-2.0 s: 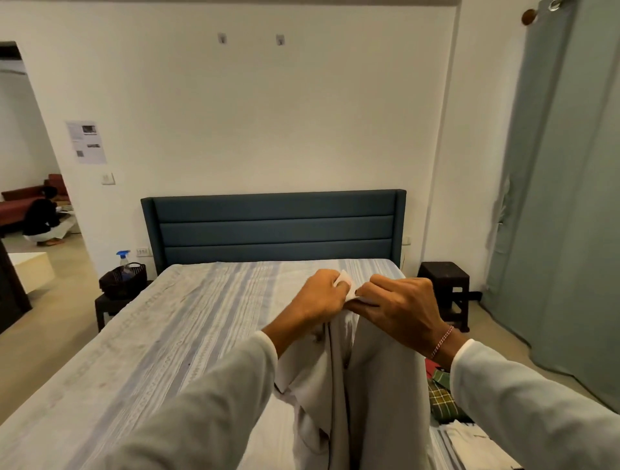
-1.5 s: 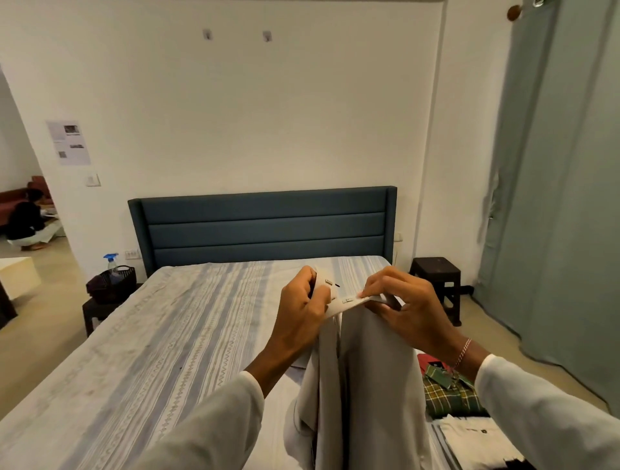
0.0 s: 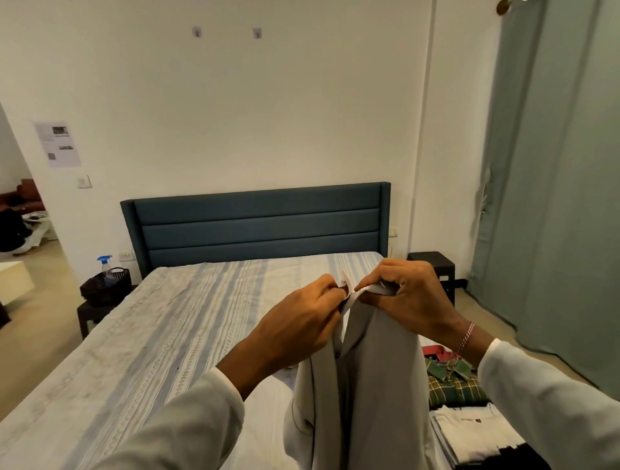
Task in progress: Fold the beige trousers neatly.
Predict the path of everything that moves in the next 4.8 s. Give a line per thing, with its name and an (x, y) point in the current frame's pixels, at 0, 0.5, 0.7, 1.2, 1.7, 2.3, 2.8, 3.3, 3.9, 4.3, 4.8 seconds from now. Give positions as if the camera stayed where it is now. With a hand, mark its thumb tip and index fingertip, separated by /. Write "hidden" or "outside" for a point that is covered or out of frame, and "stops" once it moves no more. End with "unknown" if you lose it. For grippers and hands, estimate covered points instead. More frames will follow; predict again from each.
beige trousers: (360, 390) (359, 392) (360, 394) (361, 406) (362, 414) (366, 411) (360, 418) (362, 437) (365, 438) (366, 429) (328, 407)
left hand: (346, 311)/(343, 305) (351, 323)/(343, 306) (348, 323)/(353, 302) (351, 323)/(351, 316) (346, 332)/(349, 324) (348, 329)/(348, 320) (341, 338)/(345, 314) (345, 343)/(353, 308) (345, 345)/(345, 345) (322, 364)/(338, 368) (244, 340)/(221, 348)
right hand: (363, 289)/(361, 282) (361, 294)/(363, 287) (366, 304)/(363, 296) (370, 315)/(368, 304) (364, 328)/(367, 319) (366, 317)/(357, 300) (362, 324)/(358, 306) (364, 343)/(374, 336) (360, 343)/(375, 334) (382, 330)/(388, 325) (416, 315)/(441, 313)

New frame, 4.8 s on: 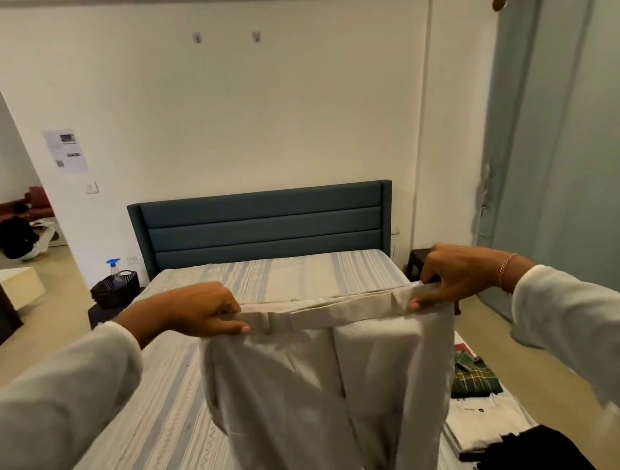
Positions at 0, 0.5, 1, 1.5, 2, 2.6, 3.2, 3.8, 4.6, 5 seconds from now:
beige trousers: (331, 388) (307, 326) (298, 274) (296, 289) (291, 310) (280, 313) (275, 316) (303, 320) (332, 333) (321, 339)
left hand: (252, 327)/(231, 337) (192, 236)/(192, 234) (174, 161)/(161, 129) (179, 183)/(159, 185) (198, 181)/(185, 183) (196, 181)/(187, 186) (237, 179)/(229, 180) (283, 226)/(275, 199) (311, 280)/(294, 251) (284, 265)/(264, 266)
right hand: (413, 302)/(437, 299) (413, 225)/(423, 226) (415, 145)/(435, 133) (406, 198)/(356, 184) (365, 260)/(310, 220) (369, 261)/(326, 249) (303, 260)/(303, 232) (328, 206)/(320, 210) (347, 215)/(342, 220) (359, 235)/(336, 237)

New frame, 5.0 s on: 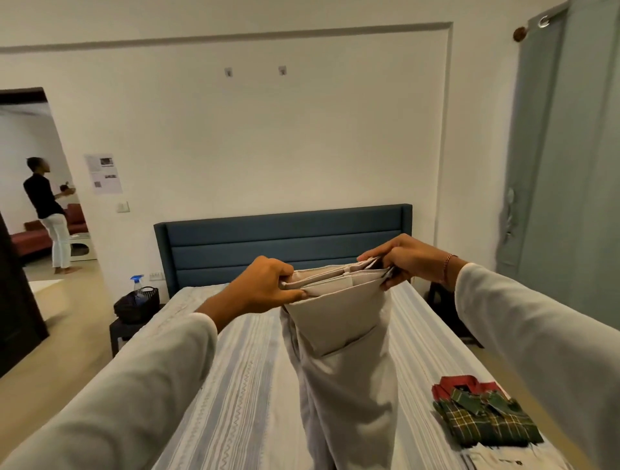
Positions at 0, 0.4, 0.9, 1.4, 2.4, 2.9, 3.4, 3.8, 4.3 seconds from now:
beige trousers: (344, 373) (342, 369) (350, 364) (347, 355) (301, 328) (261, 317) (245, 280) (291, 334) outside
left hand: (308, 293)/(287, 293) (294, 277)/(275, 280) (313, 263)/(298, 244) (332, 250)/(327, 250) (298, 190)/(275, 190) (226, 154)/(210, 158) (147, 66)/(141, 92) outside/(146, 71) outside/(284, 16)
right hand: (384, 264)/(360, 265) (366, 275)/(363, 260) (353, 252)/(355, 246) (342, 243)/(349, 233) (360, 305)/(339, 316) (334, 276)/(305, 291) (342, 213)/(326, 222) (422, 245)/(393, 246) outside

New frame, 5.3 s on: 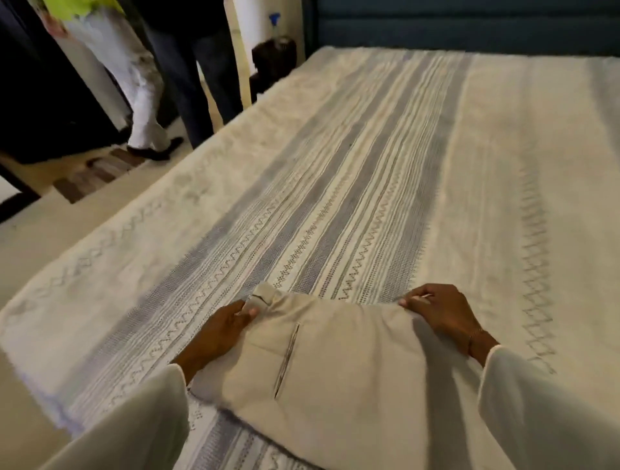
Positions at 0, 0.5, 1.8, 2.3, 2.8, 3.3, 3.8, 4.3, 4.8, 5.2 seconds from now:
beige trousers: (358, 388) (339, 356) (447, 379) (476, 378) (466, 366) (461, 355) (486, 345) (487, 354) (485, 363) (518, 383)
left hand: (257, 308)/(255, 321) (248, 278)/(236, 291) outside outside/(612, 389) outside outside/(615, 403) outside outside outside outside
right hand: (400, 305)/(406, 306) (372, 272)/(379, 277) outside outside outside outside outside outside outside outside

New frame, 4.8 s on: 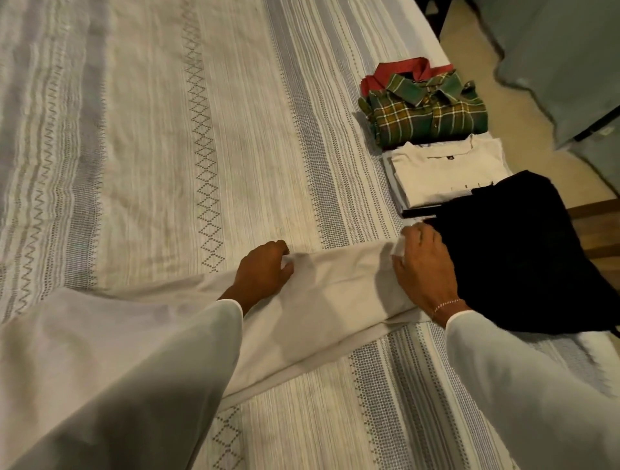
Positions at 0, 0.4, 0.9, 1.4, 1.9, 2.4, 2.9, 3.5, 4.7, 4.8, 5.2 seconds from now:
beige trousers: (136, 339) (170, 336) (204, 347) (205, 344) (202, 350) (197, 349) (185, 358) (126, 372) (96, 380) (93, 382) (120, 382)
left hand: (292, 261)/(285, 254) (341, 274)/(334, 250) (398, 289)/(392, 285) (409, 290)/(403, 286) (392, 357)/(402, 344) (374, 320)/(352, 292) (370, 343)/(347, 285) (302, 288)/(305, 278) (250, 332)/(229, 295) (249, 336)/(226, 297) (287, 339)/(256, 292)
right hand: (400, 257)/(409, 241) (396, 311)/(419, 309) (421, 324)/(441, 316) (437, 323)/(444, 325) (452, 318)/(437, 330) (429, 321)/(437, 332) (419, 308)/(426, 297) (346, 291)/(340, 267) (309, 295)/(331, 302) (299, 297)/(320, 310) (324, 291)/(340, 297)

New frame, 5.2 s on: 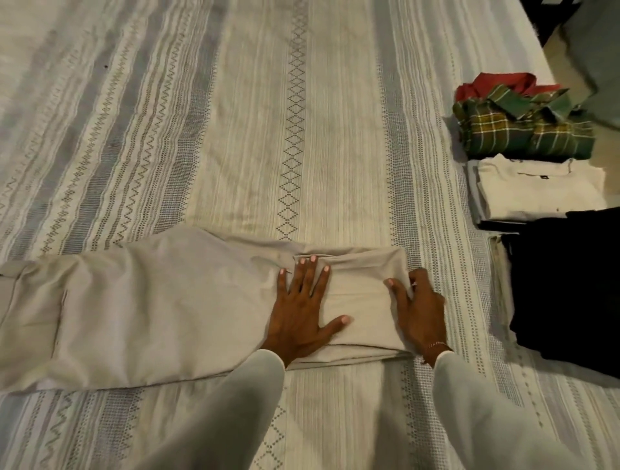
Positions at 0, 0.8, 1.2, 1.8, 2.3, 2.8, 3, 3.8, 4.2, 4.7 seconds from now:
beige trousers: (199, 312) (237, 328) (213, 323) (218, 322) (241, 320) (206, 337) (220, 331) (190, 319) (196, 310) (201, 318)
left hand: (347, 315)/(325, 266) (343, 263)/(368, 274) (278, 283)/(288, 290) (295, 306)/(279, 267) (330, 318)/(305, 275) (274, 273)/(295, 273) (226, 283)/(239, 282) (127, 309)/(114, 304) (146, 304)/(120, 312) (132, 287)/(138, 315)
right hand: (393, 278)/(407, 288) (351, 277)/(349, 246) (291, 323)/(318, 278) (340, 295)/(368, 270) (378, 287)/(384, 306) (292, 285)/(291, 264) (227, 324)/(222, 311) (155, 367)/(204, 302) (141, 367)/(182, 304) (257, 291)/(261, 305)

